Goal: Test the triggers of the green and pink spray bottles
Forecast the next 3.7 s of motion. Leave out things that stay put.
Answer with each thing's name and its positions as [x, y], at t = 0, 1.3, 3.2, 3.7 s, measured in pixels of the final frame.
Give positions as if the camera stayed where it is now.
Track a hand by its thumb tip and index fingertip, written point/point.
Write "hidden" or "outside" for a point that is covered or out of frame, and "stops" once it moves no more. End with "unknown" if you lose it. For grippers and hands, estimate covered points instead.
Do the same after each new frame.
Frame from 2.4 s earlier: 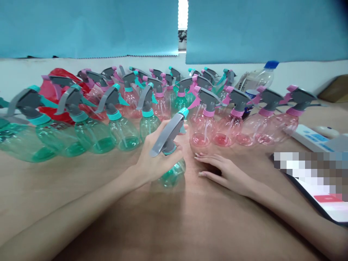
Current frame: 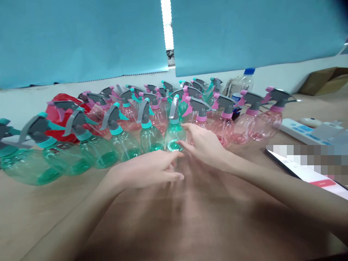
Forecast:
pink spray bottle: [201, 123] [202, 128] hidden [181, 159]
left hand: [181, 175]/[185, 160] [199, 159]/[201, 161] unknown
right hand: [180, 140]/[181, 128] [195, 133]/[201, 122] [206, 181]/[199, 157] [206, 179]/[199, 157]

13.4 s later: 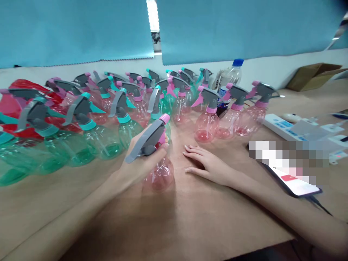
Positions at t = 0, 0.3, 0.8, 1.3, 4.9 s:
pink spray bottle: [157, 160] [158, 160] [172, 156] [185, 145] [179, 123]
pink spray bottle: [209, 118] [209, 118] [209, 118] [209, 118] [185, 155]
right hand: [186, 171]/[182, 155] [186, 172]/[182, 155] [181, 182]/[179, 152] [179, 157]/[186, 142] unknown

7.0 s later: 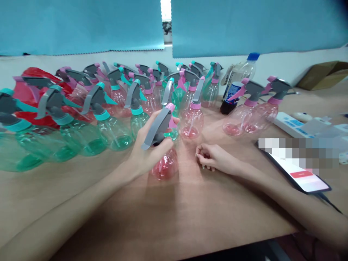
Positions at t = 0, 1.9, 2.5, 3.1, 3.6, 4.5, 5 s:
left hand: [170, 139]/[177, 114] [172, 137]/[177, 114] [168, 140]/[174, 127] [170, 140]/[175, 114] [171, 138]/[174, 115] [170, 143]/[180, 123] [167, 142]/[170, 135]
right hand: [197, 161]/[198, 159] [198, 148]/[197, 153] [199, 148]/[198, 150] [199, 149]/[198, 151] [199, 149]/[199, 153] [200, 148]/[202, 152] [200, 150]/[198, 152]

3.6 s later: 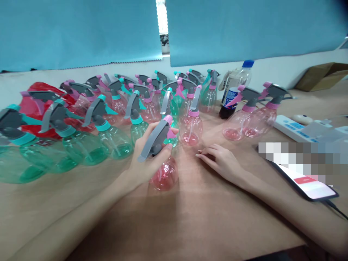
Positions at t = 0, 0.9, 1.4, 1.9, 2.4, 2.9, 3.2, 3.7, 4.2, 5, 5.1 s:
left hand: [170, 147]/[173, 125] [170, 152]/[179, 132] [167, 152]/[169, 145] [165, 152]/[170, 148] [168, 151]/[173, 145] [169, 149]/[173, 141] [170, 149]/[172, 144] [170, 149]/[172, 145] [169, 149]/[177, 133] [169, 149]/[174, 143] [168, 149]/[170, 148]
right hand: [200, 156]/[201, 159] [201, 155]/[203, 159] [201, 157]/[199, 159] [201, 157]/[198, 158] [195, 167]/[194, 168] [196, 162]/[206, 171] [196, 165]/[200, 169] [200, 156]/[207, 168] [200, 158]/[197, 154] [201, 152]/[208, 167] [201, 153]/[211, 168]

